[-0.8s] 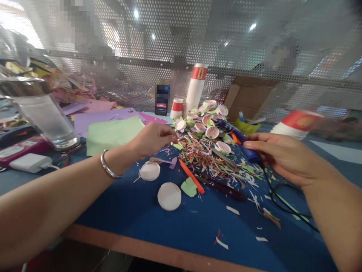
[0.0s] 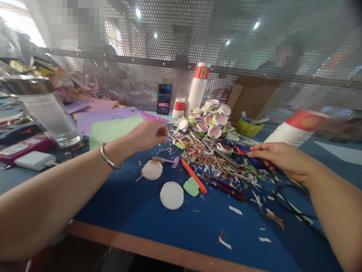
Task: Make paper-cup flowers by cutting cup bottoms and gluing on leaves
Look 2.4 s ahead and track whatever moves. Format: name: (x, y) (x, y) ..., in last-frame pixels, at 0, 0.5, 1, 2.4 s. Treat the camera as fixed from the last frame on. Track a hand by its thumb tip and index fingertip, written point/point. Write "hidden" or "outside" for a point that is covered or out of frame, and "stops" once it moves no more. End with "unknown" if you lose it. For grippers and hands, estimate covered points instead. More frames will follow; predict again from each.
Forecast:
left hand: (164, 138)/(164, 138) (169, 132)/(168, 132) (168, 138)/(171, 137) (182, 140)/(183, 141)
right hand: (246, 152)/(246, 155) (248, 153)/(248, 157) (246, 155)/(248, 159) (205, 156)/(209, 162)

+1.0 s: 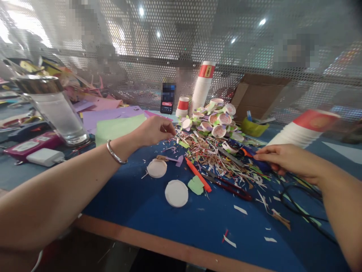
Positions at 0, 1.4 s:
left hand: (173, 137)/(175, 136) (187, 139)/(188, 140)
right hand: (252, 155)/(254, 159) (211, 155)/(214, 161)

